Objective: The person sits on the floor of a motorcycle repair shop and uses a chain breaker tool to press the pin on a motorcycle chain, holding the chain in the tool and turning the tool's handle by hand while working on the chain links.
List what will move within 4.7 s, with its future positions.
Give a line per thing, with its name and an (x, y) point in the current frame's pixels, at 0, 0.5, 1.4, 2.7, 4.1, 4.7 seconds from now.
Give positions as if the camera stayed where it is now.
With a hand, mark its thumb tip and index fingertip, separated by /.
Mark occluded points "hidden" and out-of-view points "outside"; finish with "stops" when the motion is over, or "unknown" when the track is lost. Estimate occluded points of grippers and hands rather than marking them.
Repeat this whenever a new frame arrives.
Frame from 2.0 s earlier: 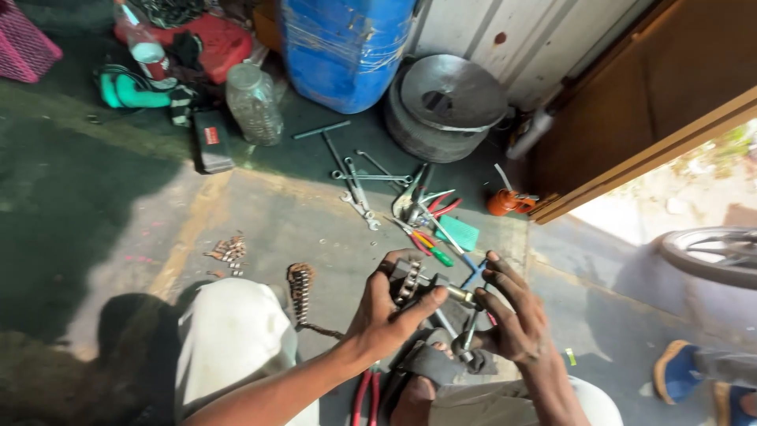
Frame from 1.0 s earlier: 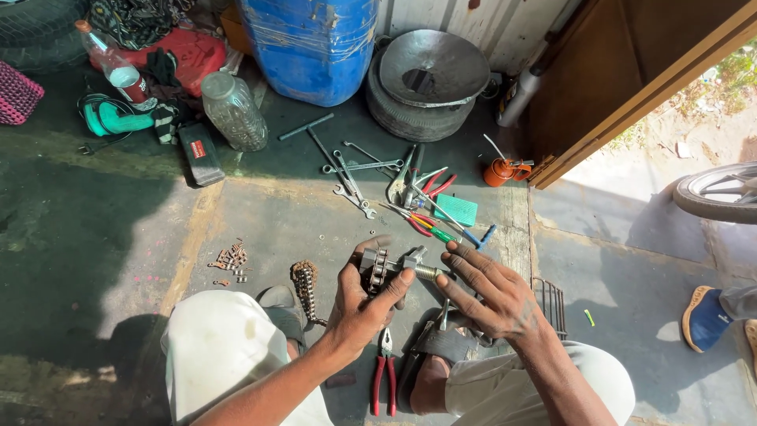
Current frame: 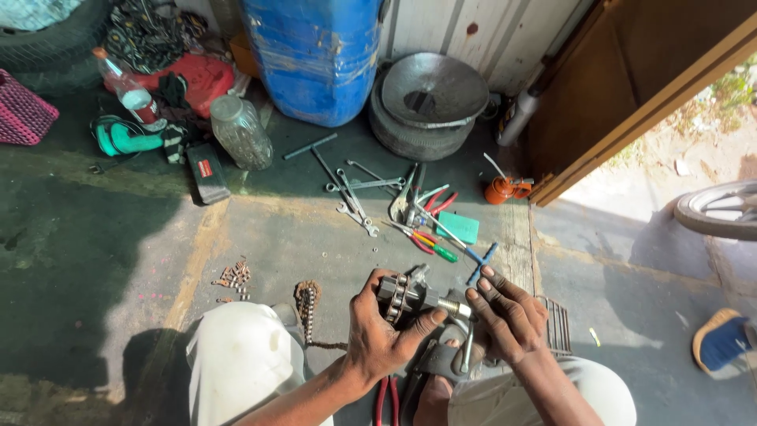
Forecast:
metal chain breaker tool with T-handle: (431, 302) (437, 300) (444, 333) (421, 293) (435, 326) (422, 327)
rusty motorcycle chain: (396, 299) (410, 305) (418, 342) (383, 292) (399, 327) (389, 330)
left hand: (439, 313)/(409, 290) (444, 316)/(408, 286) (435, 348)/(434, 312) (412, 303)/(391, 264) (373, 291)/(428, 320) (368, 295)/(419, 327)
right hand: (475, 305)/(473, 289) (507, 316)/(454, 291) (517, 306)/(471, 316) (463, 342)/(444, 284) (466, 382)/(475, 317) (453, 369)/(464, 311)

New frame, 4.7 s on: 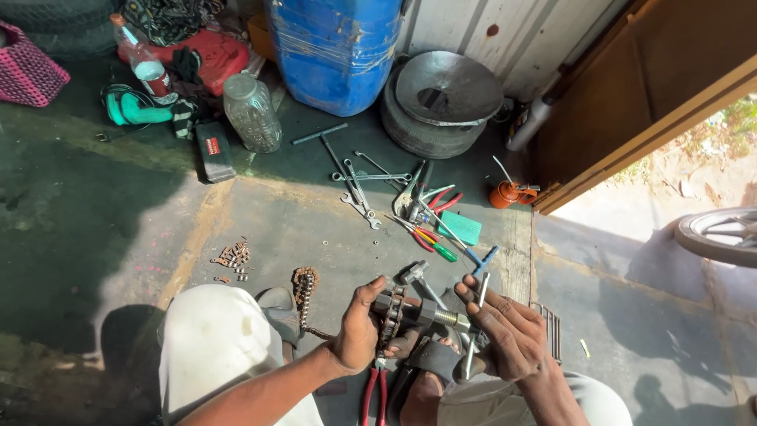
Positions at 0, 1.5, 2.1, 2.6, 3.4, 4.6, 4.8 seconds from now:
metal chain breaker tool with T-handle: (428, 312) (428, 307) (438, 306) (444, 299) (422, 254) (433, 220) (430, 225)
rusty motorcycle chain: (393, 314) (393, 304) (404, 302) (412, 297) (391, 256) (404, 223) (402, 229)
left hand: (375, 277)/(423, 313) (368, 267)/(416, 309) (374, 275)/(419, 306) (379, 289)/(426, 298) (368, 235)/(398, 266) (388, 200)/(406, 241) (385, 207)/(402, 243)
right hand: (457, 356)/(473, 300) (466, 351)/(469, 288) (465, 324)/(475, 279) (487, 307)/(487, 269) (468, 290)/(452, 242) (469, 237)/(455, 212) (474, 244)/(449, 227)

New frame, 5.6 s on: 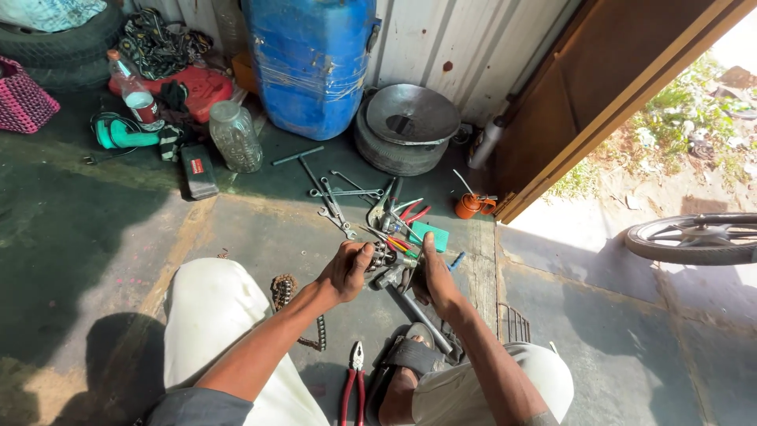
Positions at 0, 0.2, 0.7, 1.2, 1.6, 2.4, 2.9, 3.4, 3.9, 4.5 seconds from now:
metal chain breaker tool with T-handle: (395, 257) (387, 254) (372, 243) (380, 238) (383, 244) (392, 260) (394, 259) (393, 250) (395, 250) (396, 259)
rusty motorcycle chain: (377, 256) (367, 253) (346, 251) (355, 246) (358, 250) (364, 263) (367, 264) (368, 252) (372, 252) (377, 259)
left hand: (371, 250)/(354, 265) (358, 239)/(354, 262) (328, 224)/(363, 265) (340, 219)/(374, 262) (343, 220)/(377, 270) (345, 237)/(379, 289) (347, 239)/(384, 287) (346, 233)/(388, 270) (357, 243)/(369, 275) (370, 257)/(361, 278)
right hand: (434, 234)/(407, 281) (428, 234)/(415, 273) (388, 293)/(399, 230) (403, 278)/(415, 227) (399, 286)/(418, 225) (411, 283)/(428, 236) (413, 276)/(430, 235) (430, 257)/(432, 251) (449, 252)/(425, 261) (438, 229)/(417, 275)

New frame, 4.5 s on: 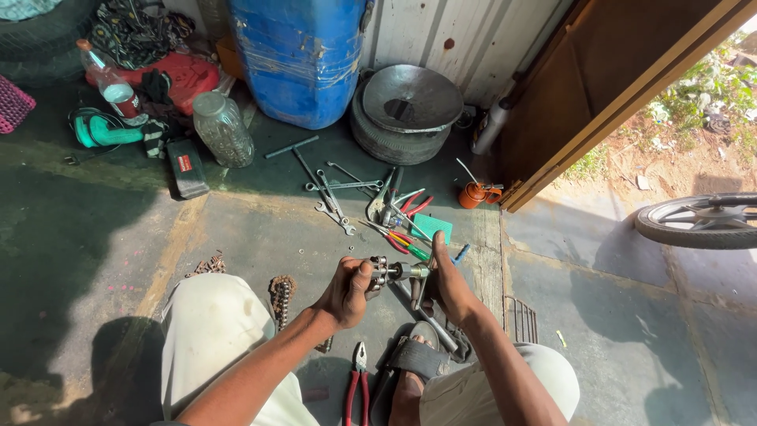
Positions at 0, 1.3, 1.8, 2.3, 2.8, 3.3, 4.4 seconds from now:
metal chain breaker tool with T-handle: (400, 271) (390, 262) (401, 277) (397, 274) (393, 262) (400, 280) (385, 259)
rusty motorcycle chain: (378, 272) (362, 265) (371, 281) (367, 279) (366, 269) (378, 283) (354, 268)
left hand: (371, 272)/(363, 291) (346, 231)/(384, 289) (345, 251)/(393, 304) (345, 253)/(391, 298) (342, 255)/(385, 285) (375, 283)/(359, 295) (334, 238)/(381, 285)
right hand: (444, 237)/(423, 286) (409, 318)/(429, 245) (426, 328)/(443, 249) (428, 329)/(436, 250) (442, 283)/(422, 257) (456, 258)/(421, 269) (411, 302)/(436, 225)

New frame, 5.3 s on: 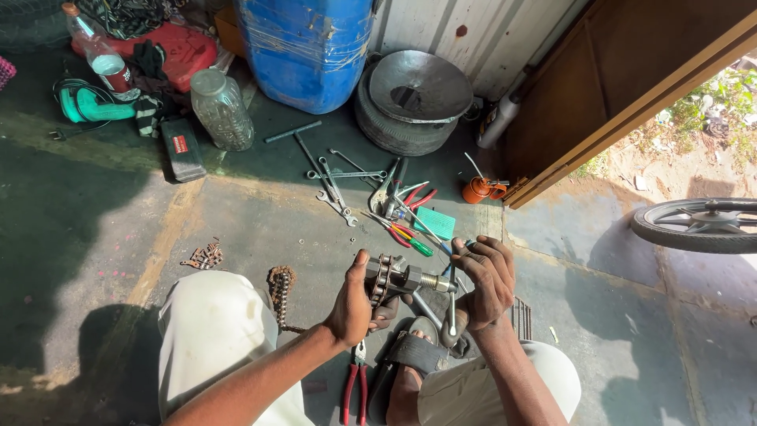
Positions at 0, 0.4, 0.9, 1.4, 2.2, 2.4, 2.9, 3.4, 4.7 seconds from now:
metal chain breaker tool with T-handle: (413, 278) (411, 274) (403, 275) (389, 246) (403, 260) (406, 265) (402, 262) (404, 271) (400, 261)
rusty motorcycle chain: (381, 280) (383, 276) (382, 276) (357, 255) (373, 264) (377, 269) (374, 265) (384, 270) (372, 265)
left hand: (358, 252)/(406, 303) (361, 266)/(393, 298) (379, 286)/(371, 284) (336, 224)/(382, 271) (352, 231)/(395, 288) (353, 239)/(398, 293) (349, 247)/(392, 284) (381, 270)/(363, 286) (356, 231)/(391, 288)
right hand: (438, 303)/(458, 253) (466, 302)/(432, 263) (452, 241)/(440, 249) (416, 307)/(436, 223) (428, 316)/(437, 239) (431, 313)/(440, 244) (452, 291)/(438, 263) (459, 240)/(423, 267) (416, 316)/(437, 237)

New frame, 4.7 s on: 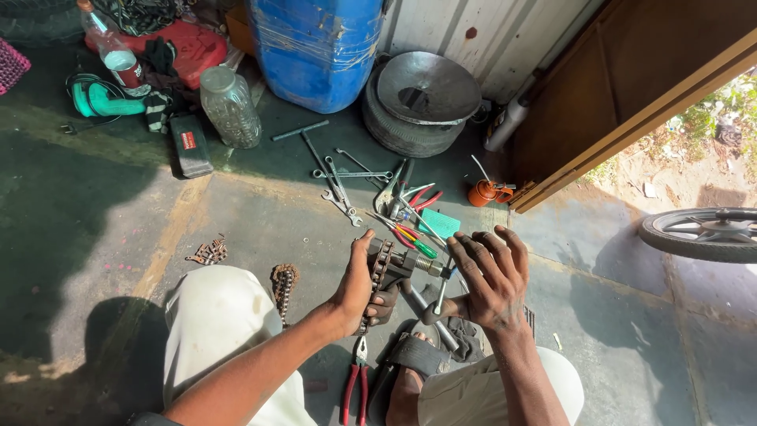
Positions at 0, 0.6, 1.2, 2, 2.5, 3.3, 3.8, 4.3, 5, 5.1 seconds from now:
metal chain breaker tool with T-handle: (408, 263) (419, 280) (410, 267) (406, 254) (403, 216) (412, 207) (409, 236) (388, 251) (380, 226) (378, 221)
rusty motorcycle chain: (380, 266) (388, 282) (381, 270) (377, 257) (383, 218) (389, 210) (384, 232) (358, 251) (360, 226) (359, 222)
left hand: (365, 231)/(398, 290) (365, 252)/(404, 305) (363, 248)/(383, 293) (417, 266)/(393, 285) (423, 218)/(407, 226) (428, 218)/(394, 188) (427, 240)/(408, 233) (396, 242)/(363, 255) (389, 235)/(376, 235) (396, 236)/(381, 227)
right hand: (424, 319)/(447, 240) (440, 293)/(456, 254) (468, 277)/(438, 283) (465, 262)/(445, 266) (452, 204)/(419, 203) (465, 210)/(416, 204) (413, 276)/(463, 214) (406, 255)/(417, 244) (396, 227)/(390, 210) (396, 221)/(391, 207)

